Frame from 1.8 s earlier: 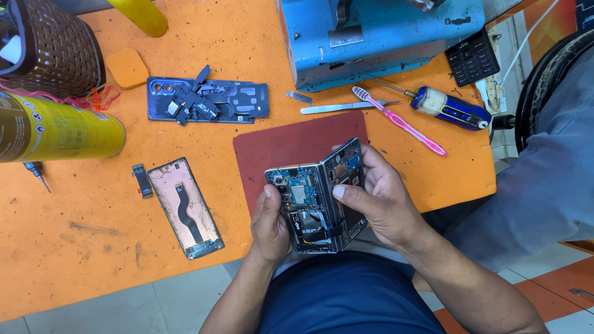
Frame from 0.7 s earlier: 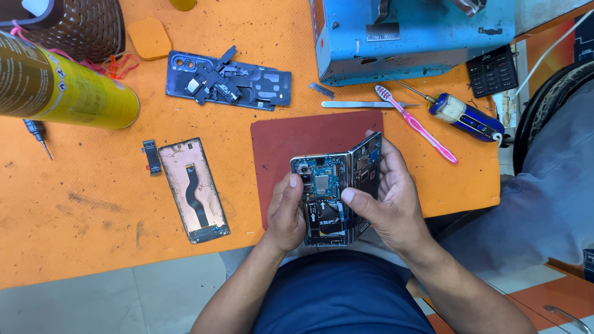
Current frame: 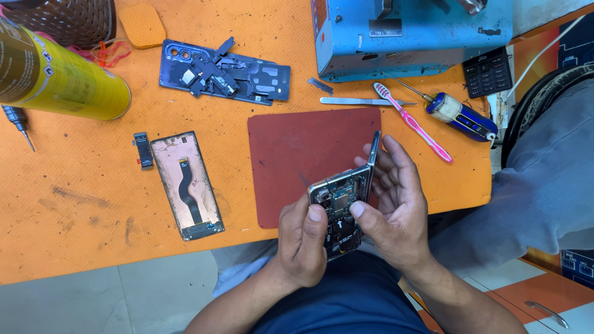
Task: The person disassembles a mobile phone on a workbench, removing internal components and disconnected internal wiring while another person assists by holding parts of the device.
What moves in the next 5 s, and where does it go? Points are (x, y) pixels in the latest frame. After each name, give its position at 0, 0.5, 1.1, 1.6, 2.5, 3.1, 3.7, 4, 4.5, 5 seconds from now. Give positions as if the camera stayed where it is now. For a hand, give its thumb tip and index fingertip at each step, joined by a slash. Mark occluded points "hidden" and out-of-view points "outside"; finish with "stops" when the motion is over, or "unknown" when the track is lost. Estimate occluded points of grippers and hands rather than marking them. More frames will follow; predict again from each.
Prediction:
foldable phone with exposed circuitry: (345, 206) (349, 202) (338, 200) (337, 204) (344, 206) (345, 210) (335, 197) (337, 196) (344, 197) (347, 197)
left hand: (314, 205)/(344, 189) (319, 202)/(347, 195) (296, 190)/(328, 190) (286, 184)/(319, 183) (307, 199)/(338, 198) (311, 203)/(342, 203) (303, 218)/(327, 206) (310, 232)/(324, 189) (323, 252)/(328, 199) (337, 262)/(336, 198)
right hand: (357, 205)/(388, 139) (358, 202)/(394, 134) (345, 203)/(383, 130) (365, 184)/(369, 131) (350, 217)/(393, 134) (358, 213)/(383, 142) (340, 231)/(352, 213) (338, 229)/(349, 213) (342, 231)/(350, 217) (344, 239)/(348, 227)

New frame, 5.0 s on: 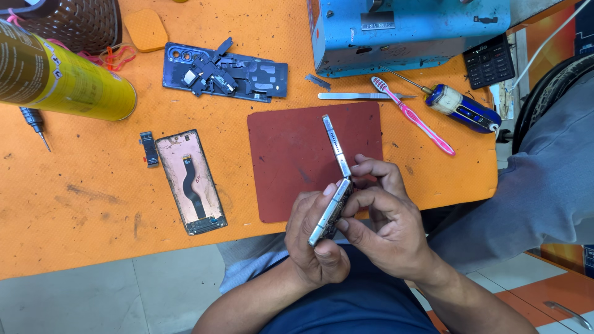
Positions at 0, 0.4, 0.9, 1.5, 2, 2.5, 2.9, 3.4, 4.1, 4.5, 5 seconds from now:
foldable phone with exposed circuitry: (342, 187) (338, 190) (341, 188) (338, 184) (336, 184) (329, 182) (316, 184) (337, 154) (326, 162) stops
copper-backed display panel with flex cable: (190, 182) (190, 182) (190, 182) (190, 182) (190, 182) (190, 182) (190, 182) (190, 182) (180, 183) (191, 207) (215, 226)
left hand: (329, 250)/(330, 188) (317, 243)/(324, 187) (316, 236)/(324, 184) (315, 231)/(325, 180) (311, 233)/(320, 182) (306, 229)/(318, 181) (261, 149)/(297, 145) (244, 187)/(234, 164) (215, 225)/(163, 212) (194, 257)/(188, 254) (203, 259)/(210, 253)
right hand: (340, 230)/(344, 218) (356, 208)/(368, 194) (352, 208)/(366, 195) (345, 205)/(361, 197) (344, 207)/(359, 189) (339, 200)/(354, 182) (365, 168)/(346, 153) (371, 163)/(366, 145) (195, 159)/(183, 137) (198, 186)/(182, 158) (236, 213)/(230, 177)

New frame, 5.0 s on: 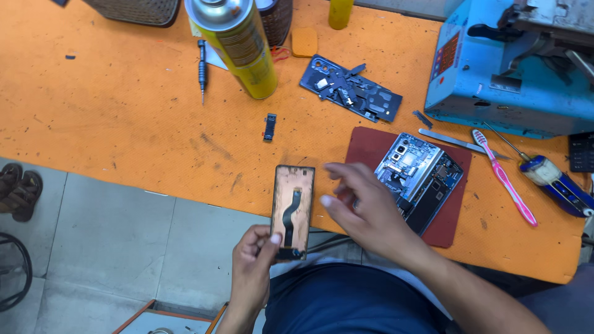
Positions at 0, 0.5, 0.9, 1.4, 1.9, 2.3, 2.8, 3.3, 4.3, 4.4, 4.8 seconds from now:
copper-backed display panel with flex cable: (292, 212) (385, 270) (418, 253) (432, 243) (481, 240) (481, 237) (490, 239) (490, 239) (489, 241) (489, 251) (489, 240)
left hand: (275, 235)/(280, 233) (372, 310)/(386, 254) (437, 285)/(407, 216) (452, 277)/(416, 217) (460, 237)/(455, 226) (459, 235)/(457, 225) (463, 240)/(461, 224) stops
right hand: (328, 202)/(330, 173) (417, 253)/(397, 254) (440, 245)/(461, 238) (440, 233)/(466, 234) (442, 218)/(457, 204) (437, 213)/(446, 194) (441, 200)/(448, 189) (438, 203)/(443, 187) (448, 206)/(441, 190) (445, 203)/(442, 190) (436, 205)/(441, 189)

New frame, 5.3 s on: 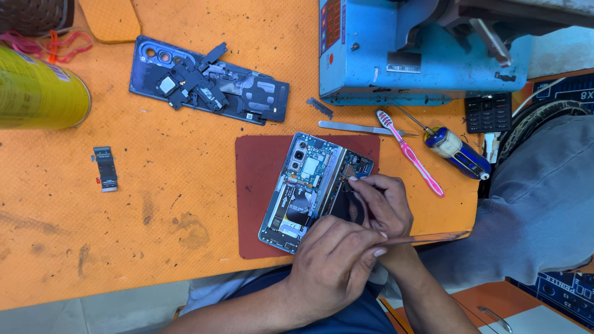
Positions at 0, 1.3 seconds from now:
copper-backed display panel with flex cable: (404, 240) (349, 204)
left hand: (382, 252)/(379, 238) (382, 157)/(359, 133)
right hand: (354, 195)/(353, 178) (361, 191)/(374, 165)

